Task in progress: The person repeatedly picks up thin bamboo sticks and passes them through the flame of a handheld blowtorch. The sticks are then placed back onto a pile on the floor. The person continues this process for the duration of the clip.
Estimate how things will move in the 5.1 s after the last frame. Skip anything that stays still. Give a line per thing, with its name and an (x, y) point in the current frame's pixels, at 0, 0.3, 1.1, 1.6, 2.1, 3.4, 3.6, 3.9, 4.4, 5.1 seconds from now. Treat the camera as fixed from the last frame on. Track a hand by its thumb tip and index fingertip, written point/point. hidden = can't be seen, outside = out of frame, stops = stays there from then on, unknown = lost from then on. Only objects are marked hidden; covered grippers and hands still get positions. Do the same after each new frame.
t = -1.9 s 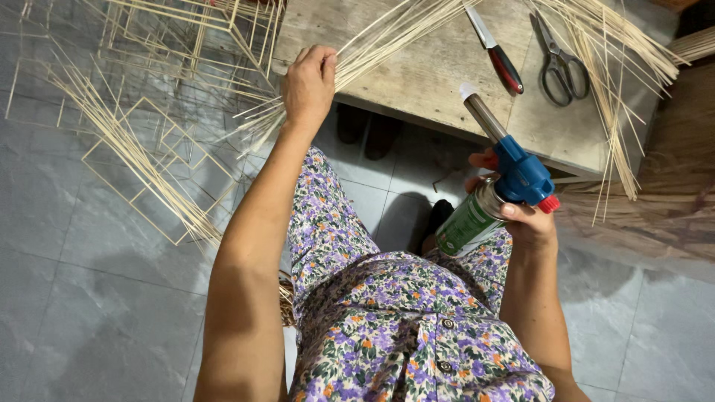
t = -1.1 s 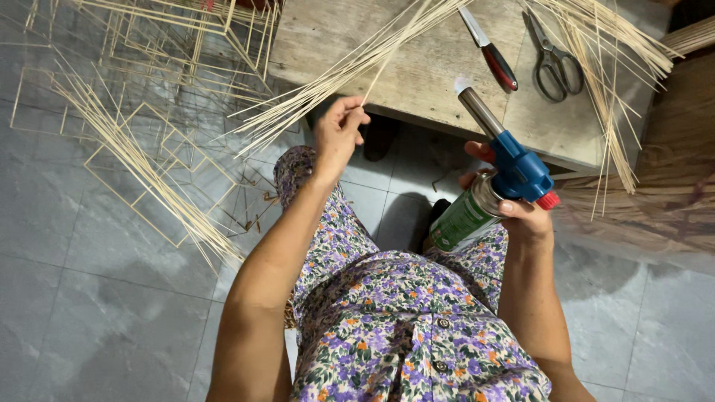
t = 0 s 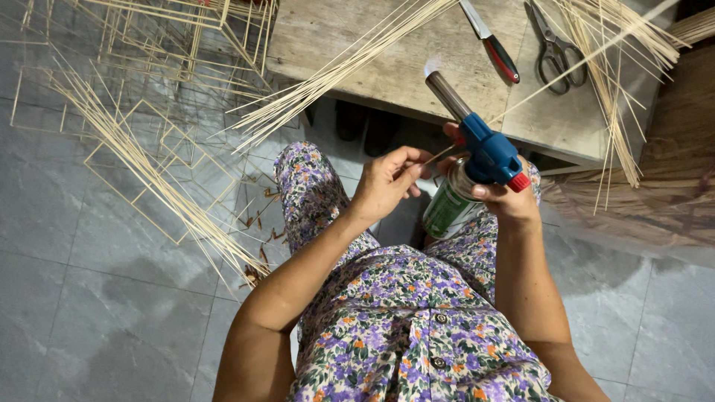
blue blowtorch on green gas canister: (478, 168) (504, 155) (471, 190) (454, 198) (495, 172) (459, 176) (479, 194) (474, 199) (510, 177) (520, 145)
thin bamboo stick: (553, 83) (546, 91) (414, 62) (417, 65) (423, 72) (466, 72) (439, 67) (432, 68) (437, 76) (477, 110)
left hand: (419, 167)/(427, 159) (384, 179)/(392, 173) (357, 141)/(362, 126) (356, 143)/(357, 136) (350, 163)/(353, 156) (390, 158)/(395, 152) (372, 150)/(380, 143) (368, 152)/(376, 143) (360, 166)/(368, 157) (349, 200)/(357, 194)
right hand: (474, 192)/(466, 128) (498, 181)/(492, 118) (469, 220)/(451, 160) (458, 231)/(431, 175) (494, 198)/(477, 135) (459, 204)/(437, 145) (476, 225)/(455, 164) (478, 233)/(453, 172) (510, 206)/(494, 137) (512, 167)/(510, 91)

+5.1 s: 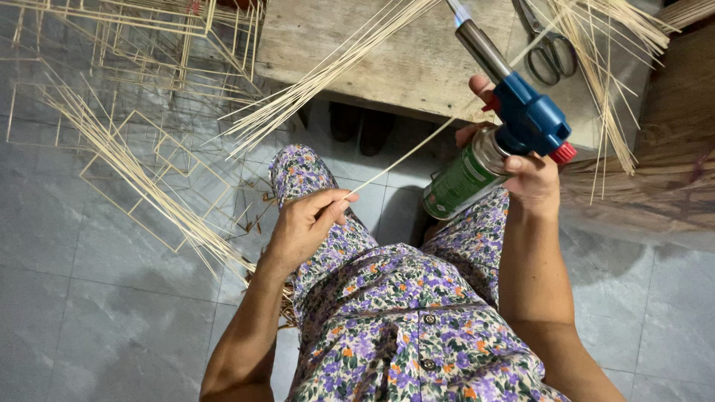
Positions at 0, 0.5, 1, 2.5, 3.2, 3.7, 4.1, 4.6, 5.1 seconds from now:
blue blowtorch on green gas canister: (511, 140) (457, 159) (474, 196) (465, 163) (480, 189) (506, 178) (544, 145) (542, 142) (506, 174)
thin bamboo stick: (467, 106) (470, 85) (421, 63) (473, 100) (445, 77) (439, 78) (451, 83) (450, 84) (441, 80)
left hand: (344, 203)/(352, 196) (385, 174)/(393, 164) (356, 153)/(363, 143) (355, 200)/(362, 191) (363, 168)/(369, 159) (357, 173)/(364, 163) stops
right hand: (504, 162)/(499, 86) (457, 186)/(437, 118) (477, 230)/(452, 174) (463, 190)/(448, 123) (482, 218)/(461, 153) (507, 205)/(491, 140) (540, 171)/(540, 94) (540, 165)/(536, 97) (507, 199)/(492, 133)

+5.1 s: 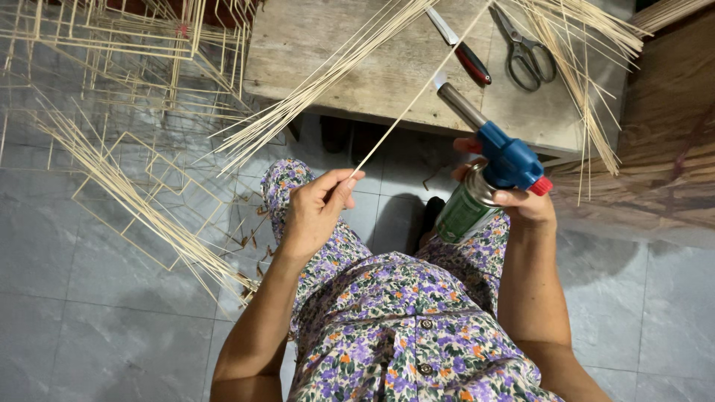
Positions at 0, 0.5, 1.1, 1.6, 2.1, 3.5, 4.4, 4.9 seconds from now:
blue blowtorch on green gas canister: (495, 174) (527, 164) (519, 156) (486, 152) (482, 148) (501, 155) (497, 158) (498, 160)
thin bamboo stick: (428, 84) outside outside (11, 113) (109, 160) hidden hidden hidden
thin bamboo stick: hidden hidden hidden hidden hidden hidden (333, 3) (341, 36)
left hand: (353, 182)/(359, 171) (288, 110)/(299, 85) (47, 154)/(28, 126) (95, 172)/(92, 160) (163, 195)/(153, 190) (264, 94)/(266, 94) (267, 72)/(265, 72) (311, 111)/(315, 105)
right hand: (497, 200)/(480, 134) (527, 192)/(524, 133) (512, 166)/(507, 117) (492, 179)/(478, 129) (483, 170)/(471, 124) (502, 177)/(489, 125) stops

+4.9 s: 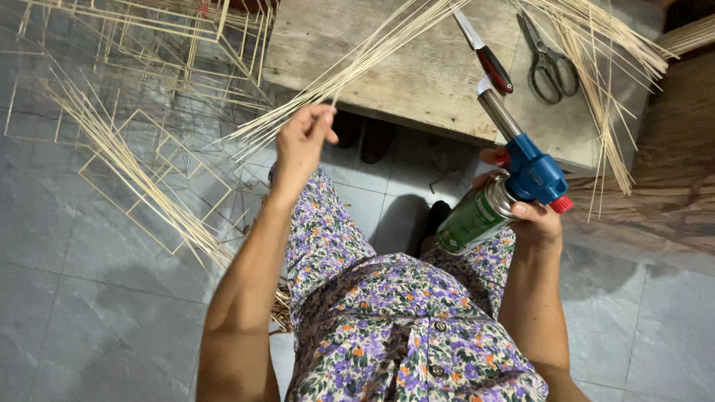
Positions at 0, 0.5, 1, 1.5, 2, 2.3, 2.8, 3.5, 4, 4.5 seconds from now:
blue blowtorch on green gas canister: (515, 188) (465, 189) (467, 172) (473, 188) (454, 212) (465, 199) (483, 186) (482, 156) (448, 175) (463, 214)
thin bamboo stick: (366, 47) (454, 88) (484, 110) (420, 93) (415, 93) (418, 99) (423, 108) (449, 139) (475, 104) (418, 88)
left hand: (327, 118)/(332, 113) (399, 183)/(404, 165) (390, 205)/(395, 193) (360, 172)/(364, 164) (356, 169)/(360, 161) (357, 176)/(360, 166) (350, 192)/(354, 181) (341, 224)/(348, 215) (396, 187)/(399, 180) (362, 165)/(369, 157)
right hand: (515, 209)/(504, 150) (468, 213)/(452, 149) (468, 198)/(456, 135) (474, 217)/(456, 160) (455, 242)/(431, 193) (469, 226)/(446, 178) (486, 212)/(468, 155) (484, 180)/(466, 118) (449, 202)/(430, 143) (467, 246)/(442, 195)

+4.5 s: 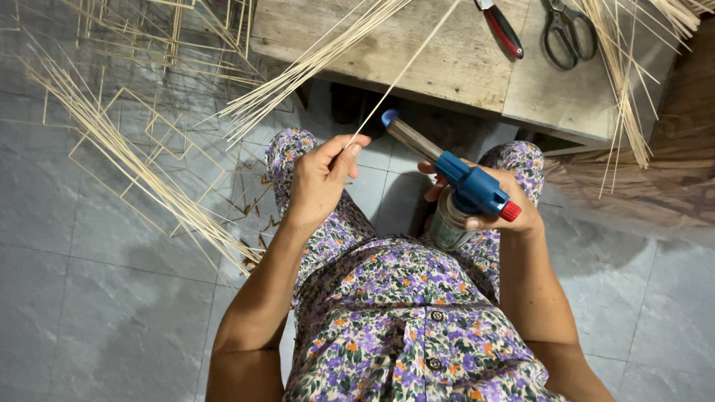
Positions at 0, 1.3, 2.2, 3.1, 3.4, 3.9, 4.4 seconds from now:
blue blowtorch on green gas canister: (465, 195) (524, 146) (458, 167) (501, 167) (521, 156) (540, 147) (571, 128)
thin bamboo stick: (413, 59) (424, 79) (455, 60) (434, 67) (437, 77) (443, 84) (451, 94)
left hand: (356, 147)/(364, 138) (333, 195)/(343, 186) (377, 161)/(383, 149) (346, 172)/(352, 158) (343, 184)/(348, 169) (341, 194)/(348, 181) (342, 203)/(349, 188)
right hand: (469, 229)/(442, 176) (524, 172)/(509, 99) (461, 195)/(436, 136) (500, 195)/(483, 134) (522, 183)/(508, 113) (539, 173)/(530, 101) (566, 151)/(564, 80)

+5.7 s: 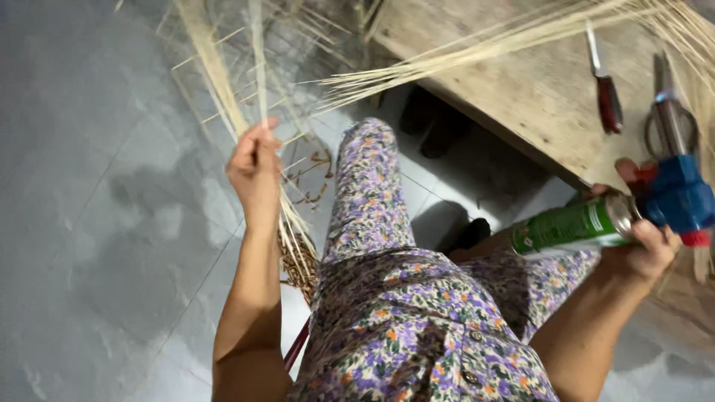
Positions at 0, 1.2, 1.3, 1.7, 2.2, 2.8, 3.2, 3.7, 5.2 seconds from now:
blue blowtorch on green gas canister: (646, 208) (569, 181) (569, 181) (570, 179) (581, 164) (583, 167) (605, 163) (614, 159) (527, 140)
thin bamboo stick: hidden hidden hidden hidden hidden hidden (504, 32) (519, 28) (569, 98)
left hand: (269, 136)/(274, 125) (360, 87)/(359, 79) (374, 84)/(372, 78) (375, 87)/(370, 81) (379, 78)/(374, 78) (394, 90)/(394, 82) (406, 73)/(405, 65) (418, 79)/(419, 79) (463, 120)/(470, 114)
right hand: (636, 228)/(649, 177) (565, 200)/(564, 147) (564, 200)/(564, 147) (567, 199)/(564, 142) (576, 183)/(571, 128) (578, 177)/(581, 129) (601, 178)/(603, 124) (608, 181)/(607, 121) (522, 159)/(518, 104)

